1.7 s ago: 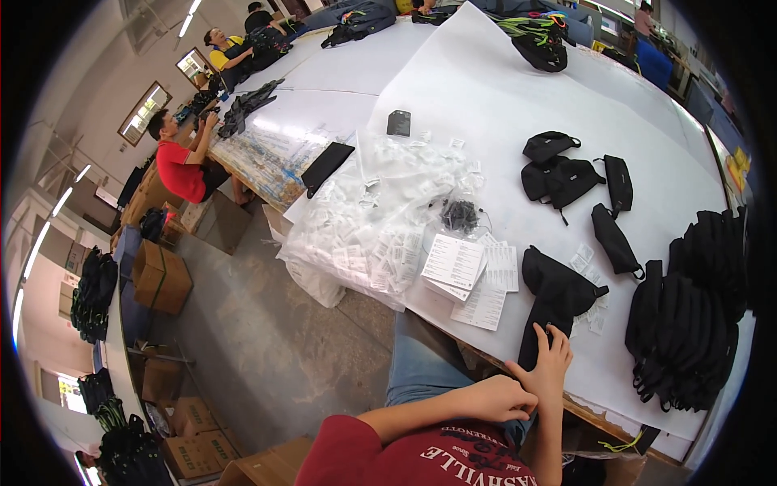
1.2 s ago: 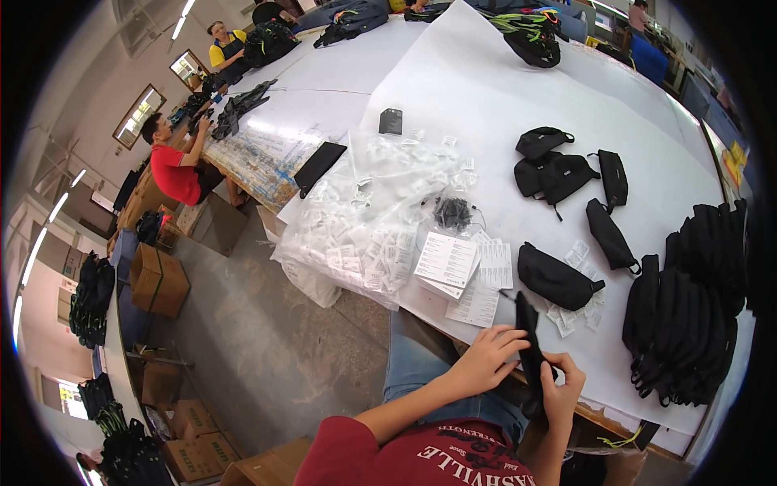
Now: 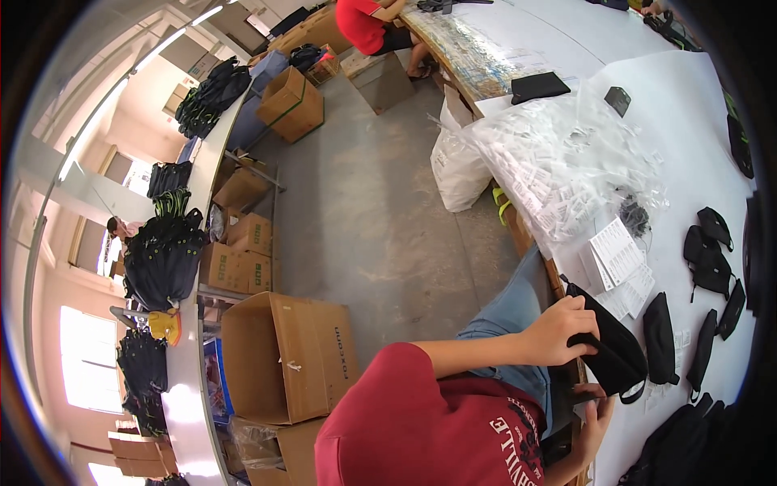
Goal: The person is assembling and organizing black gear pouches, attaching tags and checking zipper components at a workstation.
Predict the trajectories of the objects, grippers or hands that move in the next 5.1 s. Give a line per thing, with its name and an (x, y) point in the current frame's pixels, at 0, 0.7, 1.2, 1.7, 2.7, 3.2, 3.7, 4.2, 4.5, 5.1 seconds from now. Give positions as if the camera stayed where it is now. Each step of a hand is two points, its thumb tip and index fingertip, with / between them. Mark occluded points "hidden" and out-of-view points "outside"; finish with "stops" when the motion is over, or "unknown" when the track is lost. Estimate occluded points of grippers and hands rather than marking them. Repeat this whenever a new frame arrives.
black zippered pouch: (606, 343) (557, 361) (553, 388) (551, 392) (557, 400) (594, 412) (637, 383) (633, 333) stops
gray hang tag: (584, 412) (640, 430) (622, 431) (607, 422) hidden hidden hidden hidden hidden hidden
small white desiccant packet: hidden hidden hidden hidden (639, 385) (651, 356) hidden hidden hidden hidden
left hand: (588, 353)/(591, 342) (539, 349)/(540, 336) (540, 386)/(547, 373) (539, 387)/(543, 374) (621, 389)/(626, 386) (649, 366)/(649, 355) (642, 381)/(656, 366) (622, 343)/(629, 335) (621, 339)/(627, 333) (618, 340)/(625, 330)
right hand: (593, 402)/(599, 376) (639, 424)/(639, 423) (628, 432)/(621, 425) (616, 420)/(613, 411) (547, 429)/(557, 430) (580, 442)/(586, 447) (620, 413)/(631, 408) (626, 385)/(640, 381) (622, 384)/(634, 377) (615, 387)/(635, 377)

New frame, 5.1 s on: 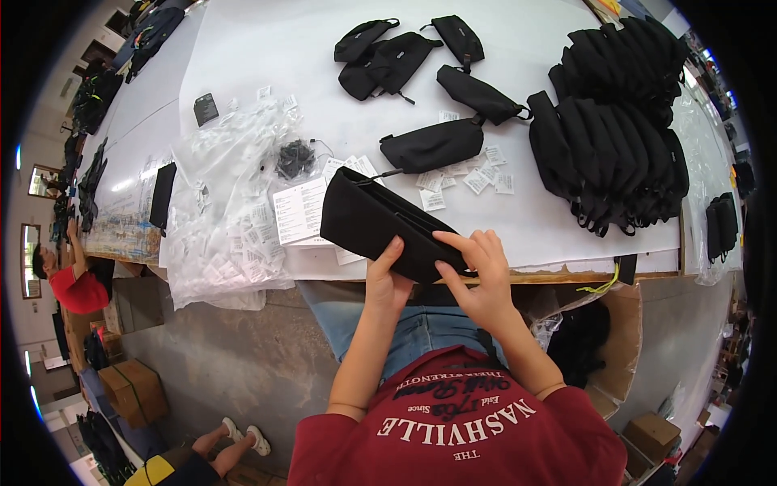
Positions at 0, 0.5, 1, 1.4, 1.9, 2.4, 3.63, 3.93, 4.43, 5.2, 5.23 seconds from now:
black zippered pouch: (388, 227) (374, 229) (367, 232) (374, 230) (437, 254) (439, 258) (392, 250) (388, 252) (382, 239) (405, 248) (403, 250)
left hand: (397, 238)/(395, 220) (374, 233)/(382, 221) (361, 239)/(367, 219) (358, 240)/(371, 220) (440, 264)/(441, 237) (442, 268)/(440, 239) (392, 268)/(409, 244) (405, 278)/(408, 256) (394, 252)/(393, 240) (410, 265)/(412, 245) (409, 266)/(410, 246)
right hand: (444, 265)/(442, 238) (457, 261)/(441, 245) (465, 254)/(460, 237) (473, 248)/(462, 237) (478, 218)/(477, 186) (478, 224)/(484, 209) (450, 275)/(452, 275) (442, 279)/(444, 278) (431, 283)/(431, 274) stops

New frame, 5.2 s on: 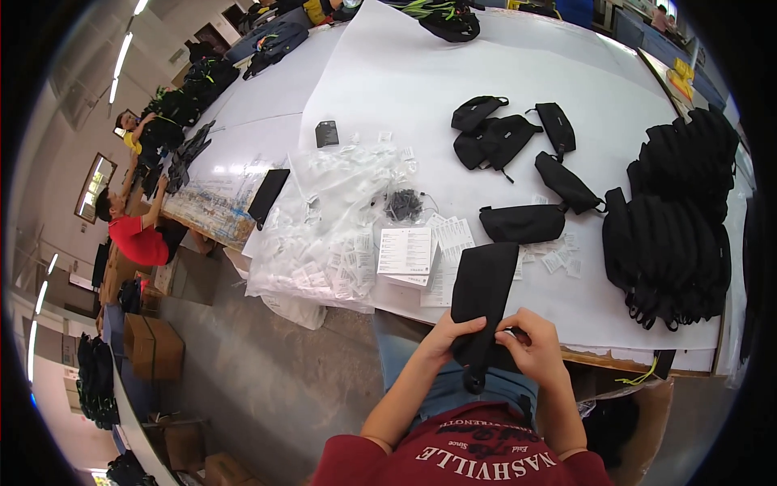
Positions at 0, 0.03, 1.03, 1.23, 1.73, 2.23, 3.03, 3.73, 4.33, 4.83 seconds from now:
black zippered pouch: (482, 304) (480, 306) (480, 313) (461, 301) (435, 267) (436, 277) (453, 280) (457, 282) (453, 283) (477, 312)
left hand: (482, 320)/(486, 305) (481, 320)/(484, 305) (478, 327)/(483, 310) (459, 310)/(466, 300) (424, 279)/(434, 295) (422, 288)/(443, 293) (447, 292)/(449, 304) (443, 294)/(454, 294) (440, 296)/(449, 294) (470, 333)/(474, 305)
right hand: (499, 336)/(502, 330) (498, 336)/(501, 330) (506, 331)/(508, 327) (479, 363)/(480, 358) (471, 337)/(471, 330) (472, 357)/(475, 354) (479, 352)/(482, 350) (484, 347)/(487, 338) (477, 353)/(482, 346) (516, 309)/(518, 302)

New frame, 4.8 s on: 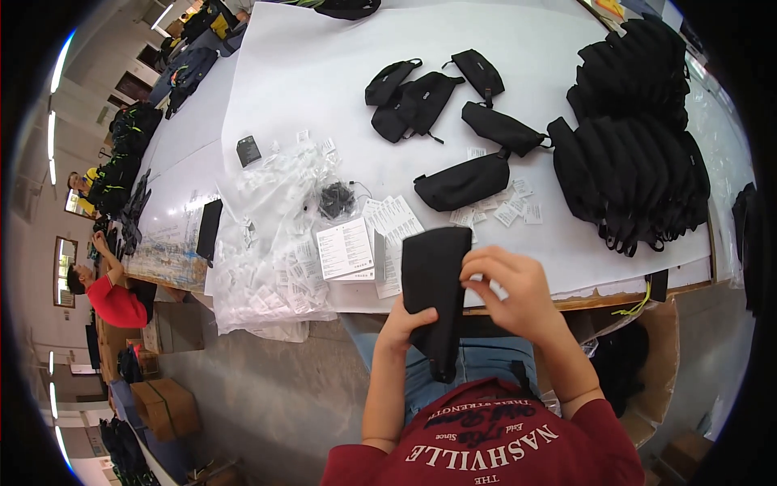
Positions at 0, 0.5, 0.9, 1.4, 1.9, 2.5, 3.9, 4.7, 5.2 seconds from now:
black zippered pouch: (435, 292) (411, 269) (399, 274) (398, 273) (407, 274) (424, 278) (616, 207) (690, 156) (696, 148)
left hand: (436, 313)/(434, 280) (406, 286)/(416, 271) (401, 293)/(406, 272) (400, 289)/(409, 279) (406, 291)/(417, 272) (426, 290)/(425, 273) (430, 291)/(451, 286) (459, 305)/(471, 307) (456, 306)/(468, 305)
right hand: (471, 281)/(471, 274) (442, 320)/(441, 311) (443, 321)/(443, 314) (444, 334)/(443, 330) (447, 338)/(447, 331) (461, 346)/(457, 339) (650, 226)/(648, 207) (689, 165)/(703, 158) (700, 161)/(701, 158)

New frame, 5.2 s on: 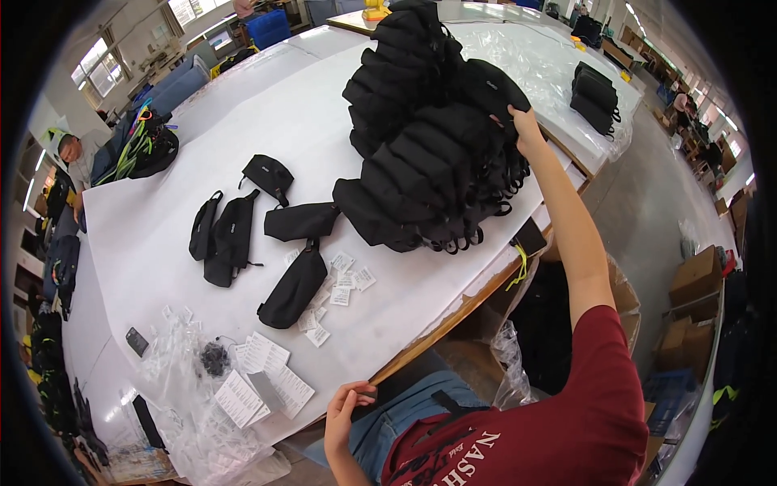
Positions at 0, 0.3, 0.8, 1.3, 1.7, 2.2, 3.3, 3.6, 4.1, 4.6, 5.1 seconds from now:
black zippered pouch: (494, 92) (500, 109) (507, 114) (499, 108) (499, 129) hidden hidden hidden hidden hidden hidden
bundle of black tag strings: (215, 358) (215, 358) (215, 358) (215, 358) (215, 358) (215, 358) (227, 344) (198, 340) (290, 333) (310, 365) (301, 372)
small clear plastic bag: (211, 356) (211, 356) (211, 356) (211, 356) (211, 356) (211, 356) (224, 341) (195, 335) (285, 330) (294, 356) (298, 358)
left hand: (353, 391)/(365, 383) (356, 389)/(367, 381) (356, 389)/(367, 381) (356, 389)/(368, 381) (351, 397)/(358, 387) (226, 417)/(208, 415) (222, 342)/(214, 337) (187, 330)/(188, 335) (278, 373)/(266, 370) (316, 370)/(296, 363) (302, 378)/(290, 374)
right hand: (504, 100)/(506, 95) (504, 125)/(521, 105) (496, 122)/(491, 131) (491, 108)/(500, 92) (447, 130)/(443, 122) (316, 335)/(296, 321) (325, 312)/(301, 295) (316, 311)/(296, 290) (298, 295)/(290, 301) (309, 329)/(306, 350) (311, 329)/(299, 345)

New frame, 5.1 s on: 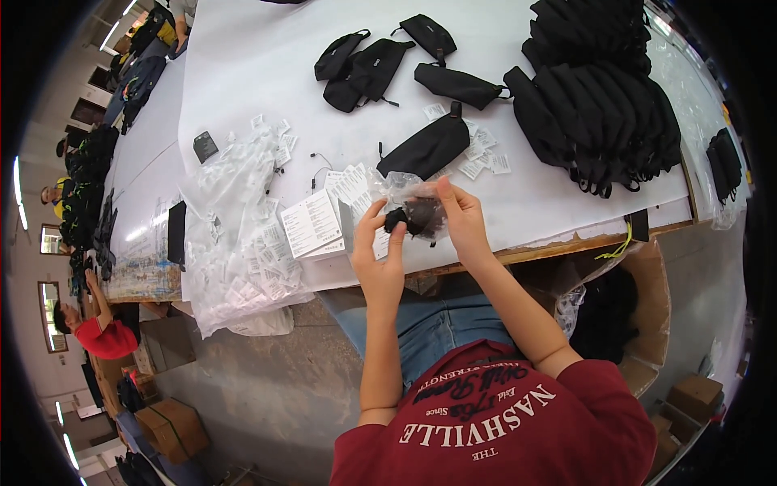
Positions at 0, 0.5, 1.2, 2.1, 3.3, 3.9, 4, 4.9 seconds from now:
bundle of black tag strings: (413, 217) (362, 261) (420, 249) (463, 254) (452, 256) (463, 301) (468, 277) (436, 276)
small clear plastic bag: (414, 202) (517, 313) hidden hidden hidden hidden hidden hidden
left hand: (404, 226)/(392, 217) (334, 242)/(354, 238) (420, 229)/(429, 231) (458, 259)/(445, 252) (441, 246)/(436, 246) (414, 264)/(410, 266) (379, 296)/(374, 297) (427, 273)/(421, 267)
right hand: (445, 178)/(417, 192) (498, 281)/(504, 295) (516, 330)/(519, 326) (498, 263)/(500, 232) (453, 269)/(466, 264) (454, 307)/(459, 317) (464, 281)/(465, 290) (442, 287)/(440, 263)

